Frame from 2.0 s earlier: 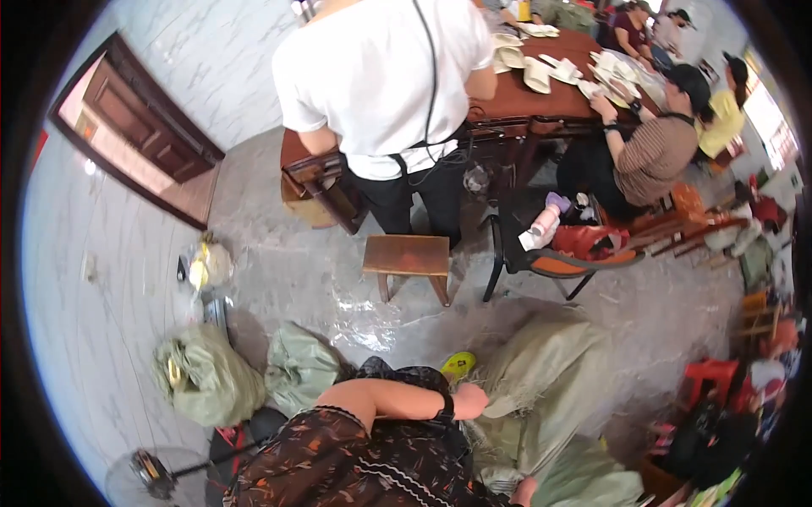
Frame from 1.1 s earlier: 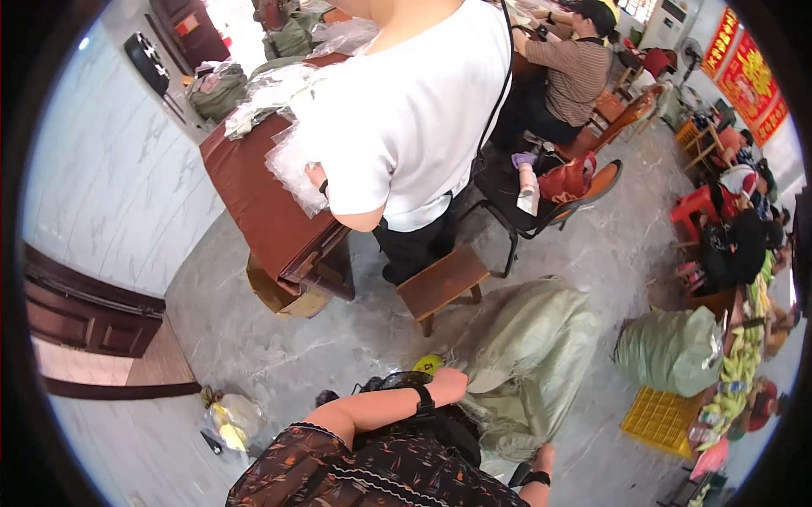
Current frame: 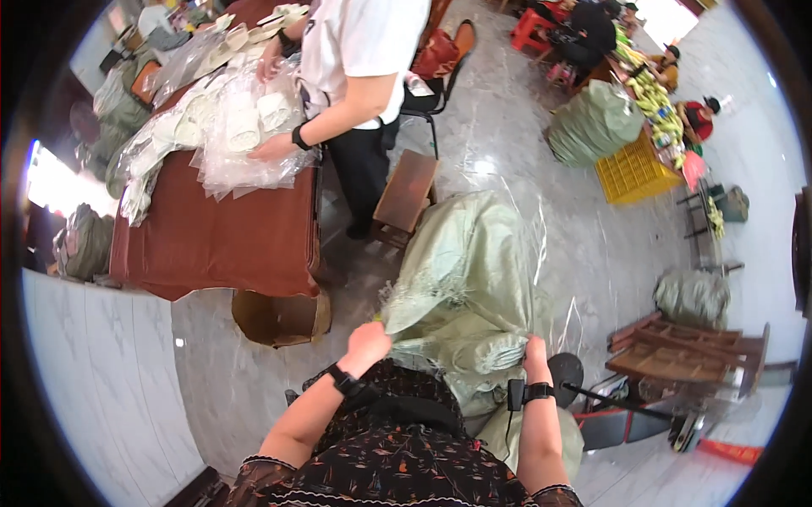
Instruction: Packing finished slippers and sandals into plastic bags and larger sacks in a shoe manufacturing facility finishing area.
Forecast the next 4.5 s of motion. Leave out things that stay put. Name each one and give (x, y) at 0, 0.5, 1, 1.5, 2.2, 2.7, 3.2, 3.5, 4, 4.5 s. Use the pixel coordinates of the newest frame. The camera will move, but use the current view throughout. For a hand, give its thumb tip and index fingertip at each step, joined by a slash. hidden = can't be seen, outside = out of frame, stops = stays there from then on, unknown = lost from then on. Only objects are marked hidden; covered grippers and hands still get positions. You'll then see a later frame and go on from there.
filled pale green woven sack: (467, 285) (437, 374) (391, 403) (374, 395) (358, 355) (319, 327) stops
empty green woven sack with frayed rim: (470, 374) (470, 374) (470, 374) (470, 374) (470, 374) (429, 411) (419, 412) (399, 373) (442, 352) (498, 271)
left hand: (384, 337)/(380, 338) (330, 453)/(324, 446) (287, 466)/(280, 459) (267, 433)/(264, 426) (347, 404)/(340, 386) (346, 429)/(332, 407) (309, 414)/(334, 412) (334, 426)/(351, 418) (448, 411)/(447, 397) (503, 298)/(523, 284)
right hand: (524, 334)/(517, 333) (456, 387)/(460, 383) (375, 423)/(383, 419) (338, 430)/(345, 422) (451, 420)/(470, 425) (390, 450)/(389, 444) (355, 481)/(351, 462) (418, 466)/(444, 441) (537, 345)/(525, 339) (621, 240)/(618, 224)

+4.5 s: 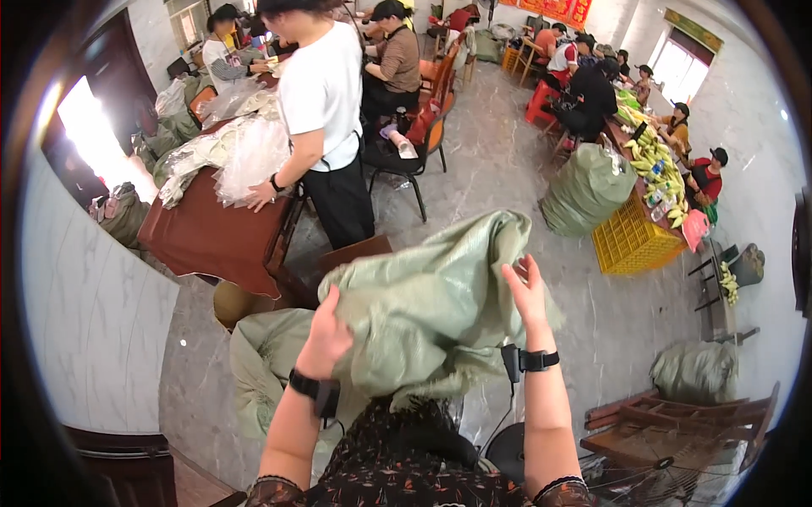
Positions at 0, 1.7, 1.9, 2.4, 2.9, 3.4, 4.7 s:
empty green woven sack with frayed rim: (425, 311) (503, 68) (498, 60) (506, 52) (507, 37) (504, 27) (463, 4)
left hand: (336, 285)/(365, 283) (493, 34)/(498, 35) (488, 29)/(493, 29) (483, 31)/(484, 32) (495, 21)/(493, 24) (492, 8)/(491, 8) (448, 3)/(447, 3)
right hand: (508, 268)/(518, 256) (510, 93)/(514, 95) (507, 86)/(512, 90) (525, 58)/(522, 59) (529, 35)/(528, 36) (521, 24)/(521, 23) outside

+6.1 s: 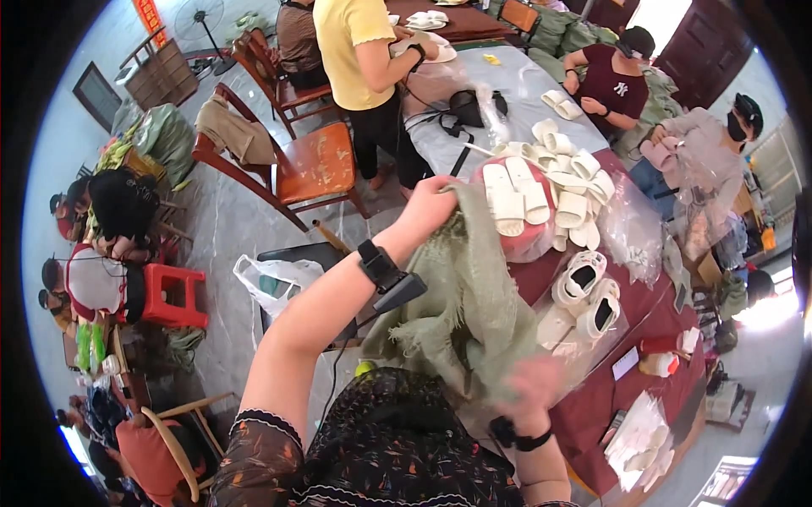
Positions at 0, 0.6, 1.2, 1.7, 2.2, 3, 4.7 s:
empty green woven sack with frayed rim: (454, 304) (496, 300) (396, 312) (357, 346) (340, 328) (349, 286) (382, 262)
left hand: (460, 192)/(468, 190) (441, 235)/(427, 184) (343, 333)/(348, 330) (293, 366)/(300, 356) (280, 365)/(295, 359) (340, 366)/(329, 359) (396, 266)/(398, 258)
right hand: (508, 376)/(521, 360) (450, 283)/(439, 287) (394, 184)/(380, 185) (379, 204)/(381, 227) (346, 211)/(349, 224) (326, 229)/(341, 224) (440, 277)/(445, 286)

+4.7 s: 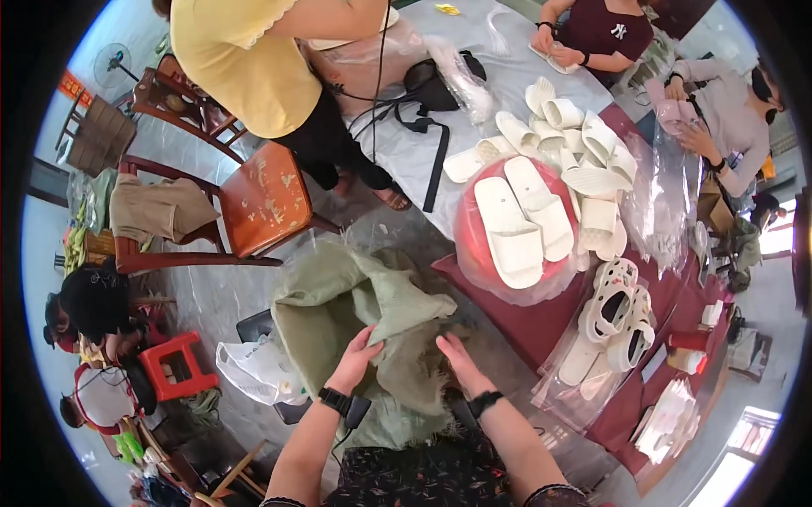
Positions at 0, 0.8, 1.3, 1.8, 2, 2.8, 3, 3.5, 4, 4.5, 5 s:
empty green woven sack with frayed rim: (365, 336) (367, 326) (369, 322) (370, 318) (368, 309) (368, 312) (365, 313) (370, 318) (386, 322) stops
white clog with charms: (609, 302) (609, 302) (609, 302) (609, 302) (609, 302) (609, 302) (609, 302) (609, 302) (609, 302) (616, 297) (586, 336)
white clog with charms: (632, 333) (632, 333) (632, 333) (632, 333) (632, 333) (632, 333) (632, 333) (632, 333) (632, 333) (643, 323) (664, 337)
left hand: (382, 343)/(383, 326) (429, 303)/(426, 302) (455, 285)/(453, 283) (469, 252)/(476, 249) (459, 220)/(486, 230) (458, 261)/(456, 254) (470, 306)/(473, 288) (494, 303)/(491, 286) (465, 364)/(471, 351) (599, 339)/(607, 325) (587, 391)/(587, 363)
right hand: (439, 340)/(447, 334) (474, 284)/(462, 289) (485, 269)/(474, 274) (499, 272)/(487, 277) (498, 279)/(486, 284) (495, 290)/(486, 294) (490, 290)/(481, 295) (482, 284)/(470, 290) (568, 348)/(570, 341) (637, 339)/(644, 321) (679, 328)/(687, 309)

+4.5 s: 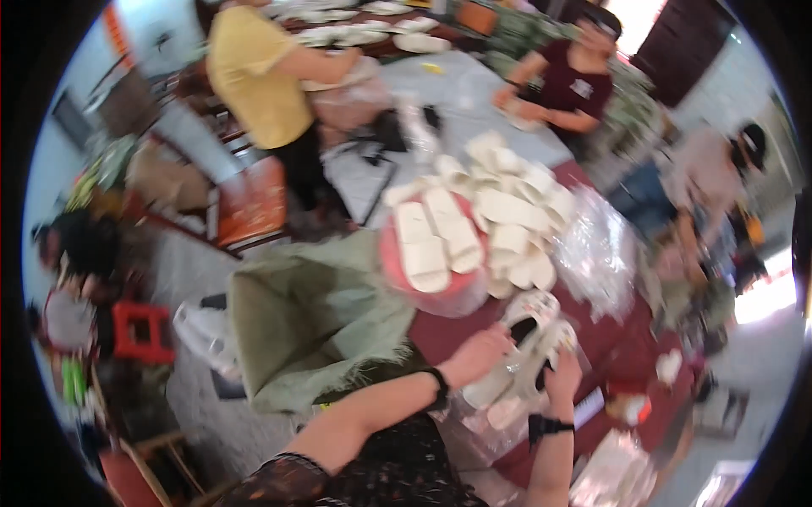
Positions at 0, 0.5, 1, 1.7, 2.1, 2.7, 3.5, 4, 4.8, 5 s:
white clog with charms: (524, 322) (472, 343) (218, 455) (232, 455) (233, 447) (222, 440) (258, 427) (254, 409) (248, 413) (248, 413)
white clog with charms: (556, 351) (543, 341) (199, 304) (222, 277) (240, 282) (224, 291) stops
left hand: (498, 357)/(509, 346) (468, 395)/(466, 366) (246, 486)/(225, 475) (236, 473)/(232, 469) (234, 464)/(231, 459) (224, 448)/(215, 441) (264, 437)/(238, 433) (273, 418)/(247, 403) (264, 465)/(246, 455) (254, 476)/(243, 467)
right hand: (551, 369)/(559, 350) (572, 339)/(579, 319) (223, 269)/(218, 262) (251, 275)/(250, 272) (270, 278)/(275, 282) (255, 380)/(254, 375) (269, 413)/(272, 408) (291, 412)/(298, 407) (345, 378)/(346, 371) (337, 387)/(338, 383)

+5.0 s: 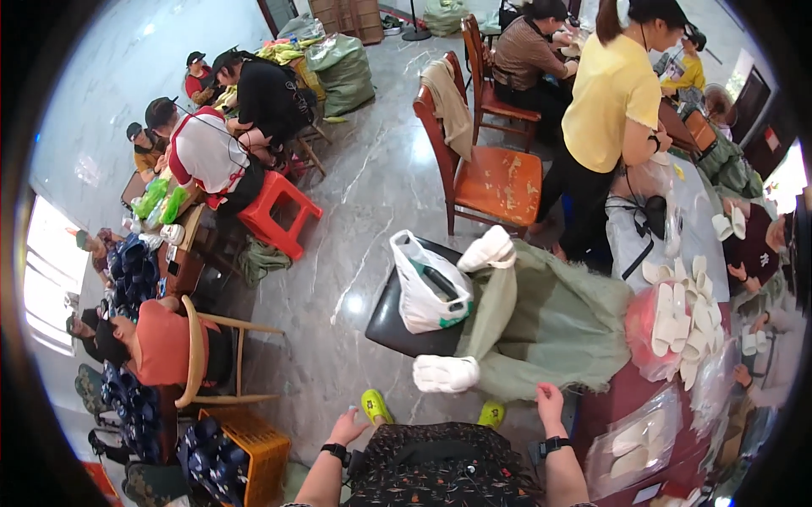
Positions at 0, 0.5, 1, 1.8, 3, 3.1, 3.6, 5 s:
white plastic shopping bag with green print: (430, 286) (430, 286) (430, 286) (444, 295) (464, 304) (461, 304) (395, 299) outside
left hand: (370, 424)/(357, 408) (282, 390)/(278, 383) (360, 270)/(352, 251) (409, 271)/(418, 276) (425, 289)/(430, 293) (421, 289)/(426, 293) (404, 312)/(415, 317) (442, 418)/(473, 390)
right hand: (539, 390)/(539, 386) (392, 358)/(397, 351) (447, 308)/(472, 324) (452, 318)/(458, 313) (454, 285)/(460, 282) (451, 287)/(457, 284) (368, 277)/(383, 284) outside

